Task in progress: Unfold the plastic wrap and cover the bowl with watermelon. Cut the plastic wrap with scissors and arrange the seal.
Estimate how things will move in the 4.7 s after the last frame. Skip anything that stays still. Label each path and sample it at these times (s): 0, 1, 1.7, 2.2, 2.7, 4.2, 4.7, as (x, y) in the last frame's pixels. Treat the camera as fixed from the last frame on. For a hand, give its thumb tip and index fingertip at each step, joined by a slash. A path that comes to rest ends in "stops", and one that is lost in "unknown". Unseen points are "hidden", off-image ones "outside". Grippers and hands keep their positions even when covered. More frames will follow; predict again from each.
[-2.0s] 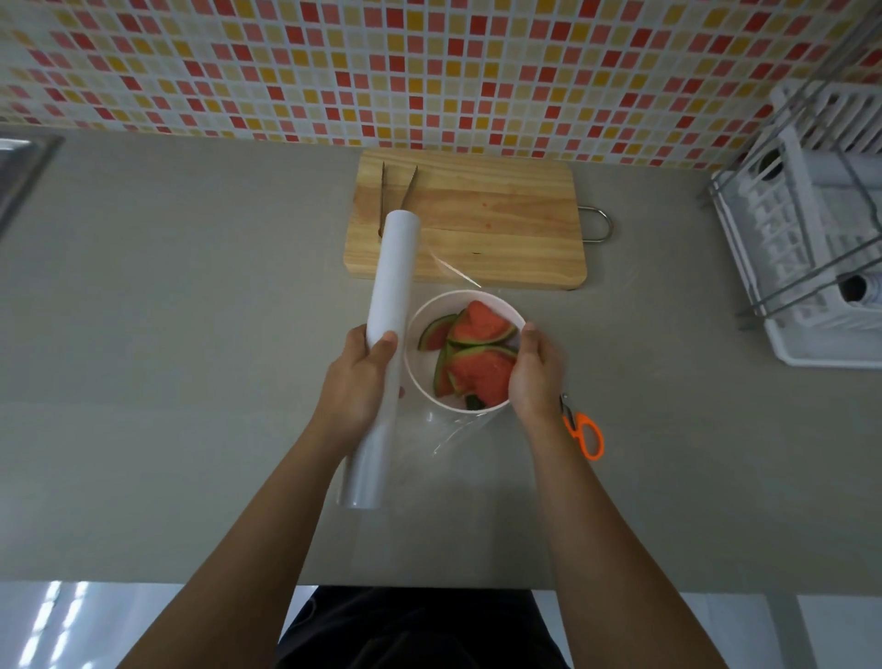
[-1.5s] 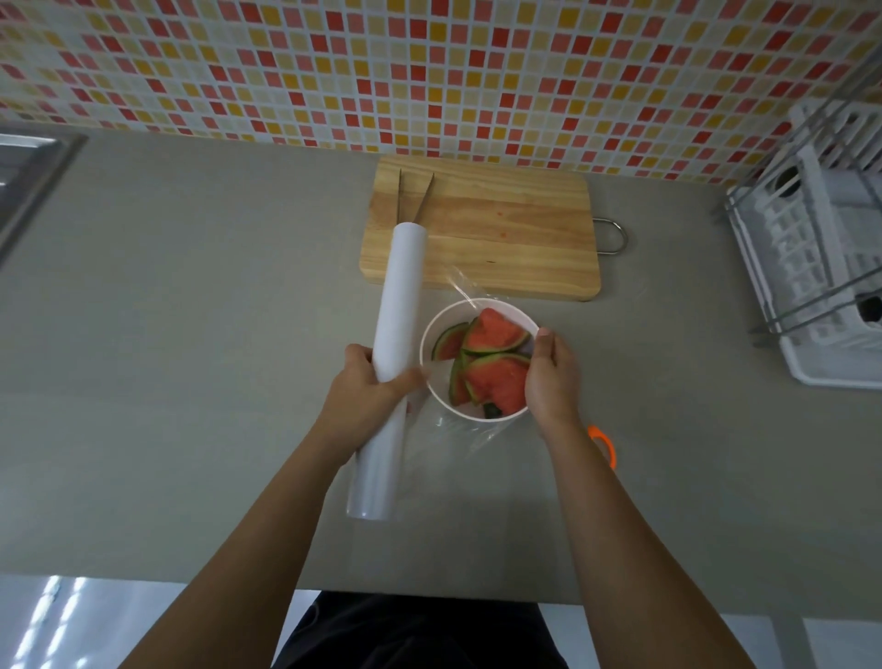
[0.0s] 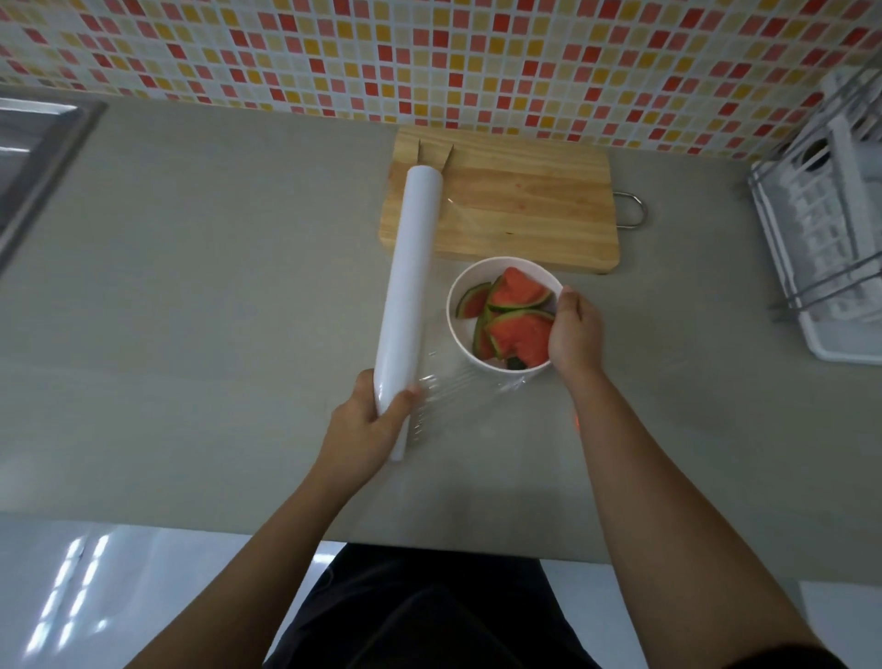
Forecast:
white roll of plastic wrap: (404, 306) (408, 316) (409, 320) (406, 333) (406, 328) stops
orange-handled scissors: (575, 417) (575, 417) (532, 356) (450, 471) (422, 538) (432, 381) (427, 376)
clear sheet of plastic wrap: (480, 324) (477, 322) (472, 315) (477, 318) (476, 320) (499, 313) (499, 313)
left hand: (415, 388)/(397, 380) (401, 396)/(392, 397) (399, 392)/(396, 394) (399, 397)/(401, 412) (398, 393)/(397, 403) (381, 390)/(396, 361) (409, 304)/(406, 309)
right hand: (571, 290)/(546, 306) (603, 394)/(619, 377) (519, 378)/(510, 354) (434, 468)/(429, 500) (406, 553)/(413, 564) (414, 388)/(419, 390) (411, 386)/(417, 389)

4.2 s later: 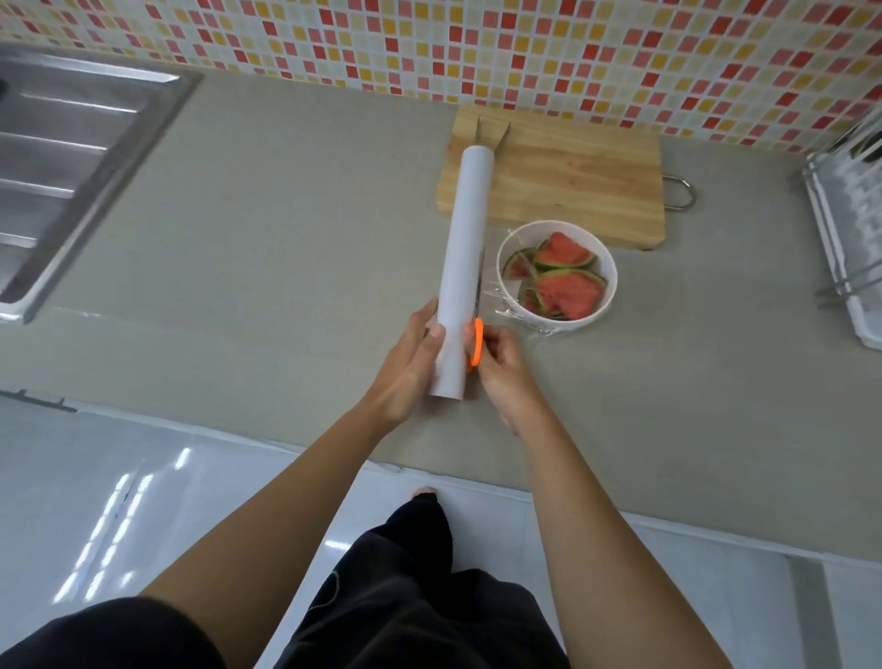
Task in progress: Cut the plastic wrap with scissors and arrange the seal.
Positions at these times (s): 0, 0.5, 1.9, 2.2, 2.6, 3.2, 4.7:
white roll of plastic wrap: (462, 269) (459, 273) (437, 285) (427, 285) (399, 293) (332, 303) (320, 285)
orange-handled scissors: (478, 326) (474, 322) (462, 288) (461, 261) (457, 239) (441, 239) (380, 302)
left hand: (437, 318)/(447, 304) (464, 252)/(458, 262) (444, 234)/(449, 244) (435, 236)/(439, 245) (413, 244)/(416, 248) (337, 247)/(356, 271) (381, 147)/(388, 194)
right hand: (463, 328)/(465, 335) (459, 327)/(464, 333) (447, 285)/(451, 300) (448, 253)/(445, 274) (439, 224)/(439, 253) (423, 239)/(433, 254) (480, 136)/(506, 143)

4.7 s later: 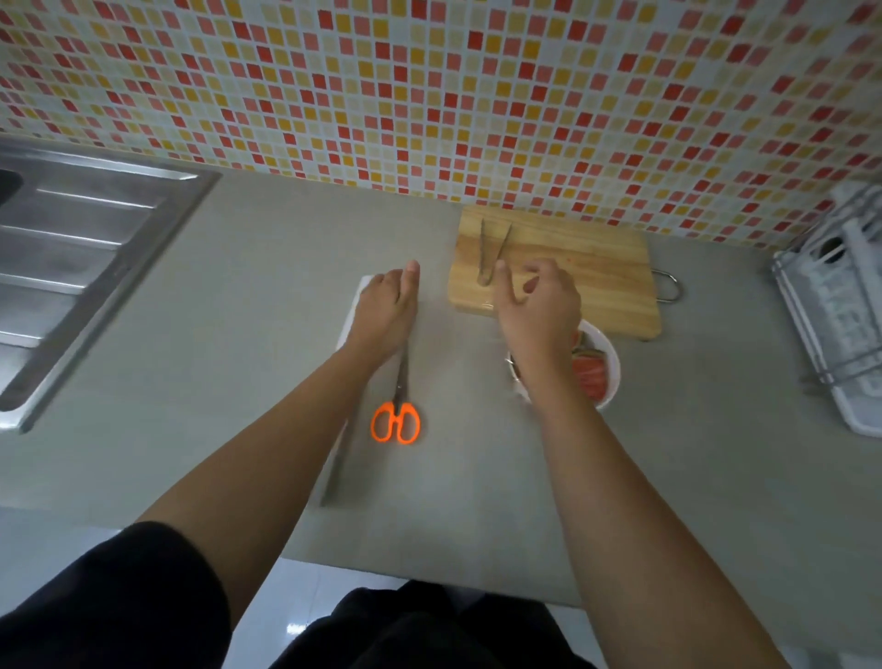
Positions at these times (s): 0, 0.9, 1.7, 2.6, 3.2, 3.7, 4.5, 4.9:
white bowl of watermelon slices: (573, 366) (560, 385) (558, 385) (558, 385) (558, 385) (556, 383) (552, 385) (543, 383)
clear sheet of plastic wrap: (576, 364) (568, 374) (566, 375) (566, 370) (570, 370) (570, 372) (565, 375) (556, 374)
left hand: (410, 263)/(413, 303) (498, 322)/(519, 351) (499, 313)/(499, 354) (512, 322)/(489, 362) (515, 321)/(497, 352) (505, 320)/(498, 344) (508, 345)/(529, 337) (492, 354)/(521, 338)
right hand: (505, 261)/(526, 263) (602, 314)/(574, 347) (596, 319)/(584, 354) (600, 309)/(611, 310) (603, 308)/(573, 333) (620, 314)/(579, 323) (631, 319)/(564, 343) (631, 323)/(587, 370)

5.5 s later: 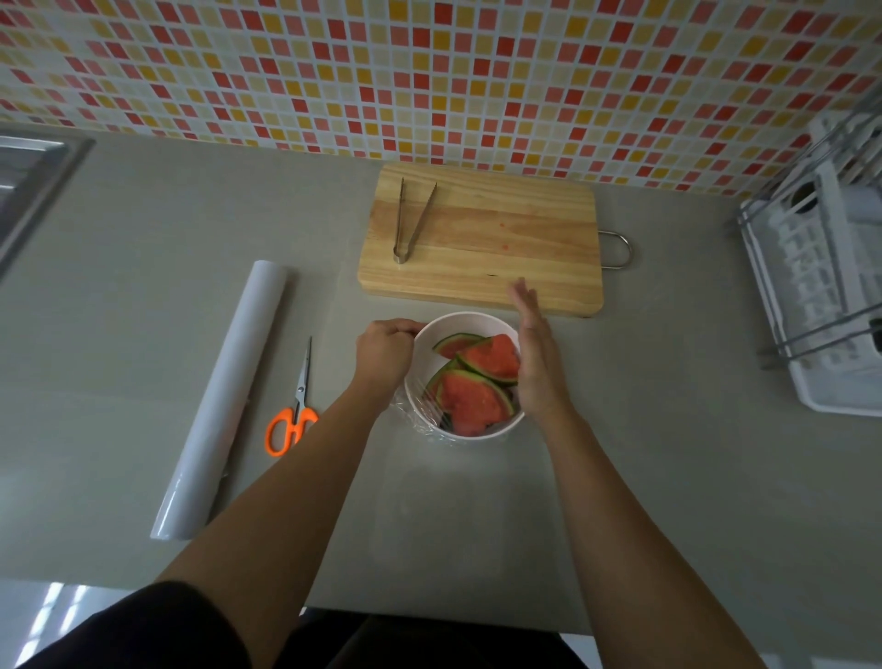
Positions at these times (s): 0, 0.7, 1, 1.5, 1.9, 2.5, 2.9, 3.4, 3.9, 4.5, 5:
left hand: (401, 345)/(437, 330) (398, 345)/(437, 335) (391, 335)/(414, 324) (350, 318)/(360, 320) (409, 332)/(415, 317) (382, 296)/(435, 323) (409, 316)/(413, 355) (428, 324)/(425, 341) (435, 304)/(440, 348) (434, 307)/(444, 329) (431, 325)/(432, 308)
right hand: (523, 311)/(505, 285) (524, 295)/(499, 358) (525, 301)/(504, 351) (524, 300)/(512, 345) (527, 295)/(478, 329) (540, 299)/(502, 342) (511, 297)/(491, 329) (465, 319)/(465, 330) (512, 293)/(498, 310) (532, 282)/(471, 303) (513, 282)/(489, 339)

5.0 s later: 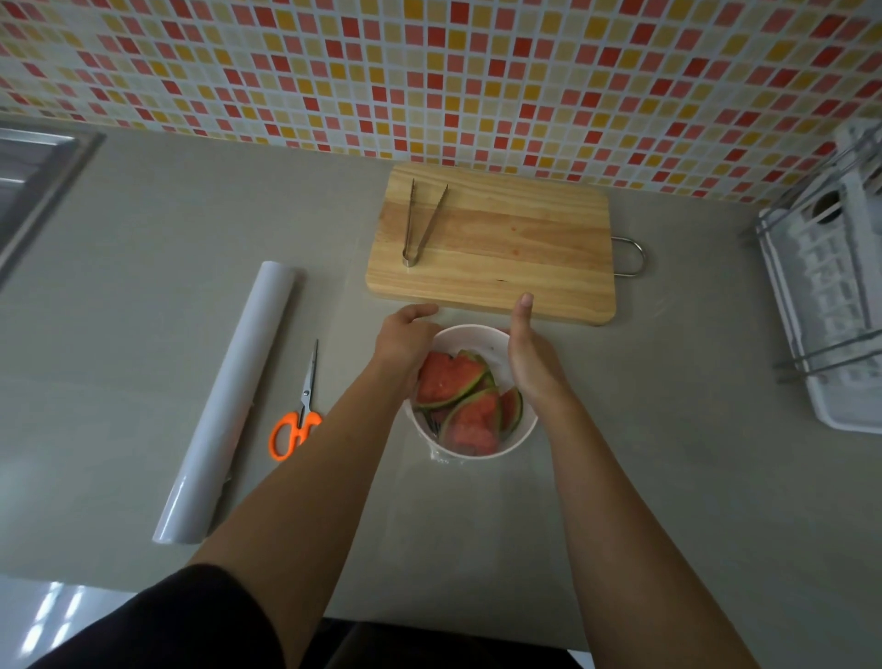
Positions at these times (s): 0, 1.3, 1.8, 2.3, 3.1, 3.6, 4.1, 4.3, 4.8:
white bowl of watermelon slices: (473, 392) (476, 393) (474, 395) (474, 390) (465, 393) (467, 387) (472, 380) (480, 375) (474, 372)
clear sheet of plastic wrap: (473, 392) (476, 393) (474, 395) (474, 390) (465, 393) (467, 387) (472, 380) (480, 375) (474, 372)
left hand: (439, 331)/(441, 313) (428, 306)/(452, 361) (405, 347)/(435, 351) (410, 338)/(438, 364) (372, 301)/(396, 290) (386, 337)/(432, 338) (380, 328)/(405, 352) (399, 319)/(434, 336) (375, 308)/(387, 300)
right hand: (525, 291)/(498, 346) (524, 301)/(490, 360) (536, 309)/(496, 349) (513, 308)/(506, 382) (542, 328)/(519, 357) (541, 339)/(498, 336) (552, 345)/(509, 355) (559, 348)/(522, 348) (553, 348)/(517, 350)

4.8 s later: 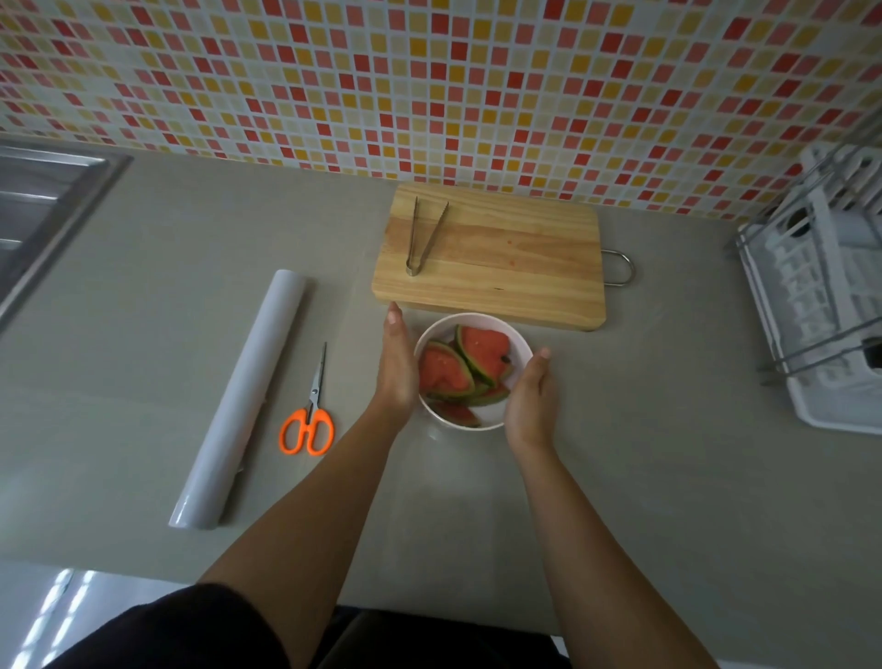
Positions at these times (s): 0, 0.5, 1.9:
left hand: (381, 310)/(392, 305) (378, 322)/(410, 329) (445, 311)/(451, 302)
right hand: (546, 348)/(513, 351) (560, 341)/(515, 351) (492, 323)/(497, 307)

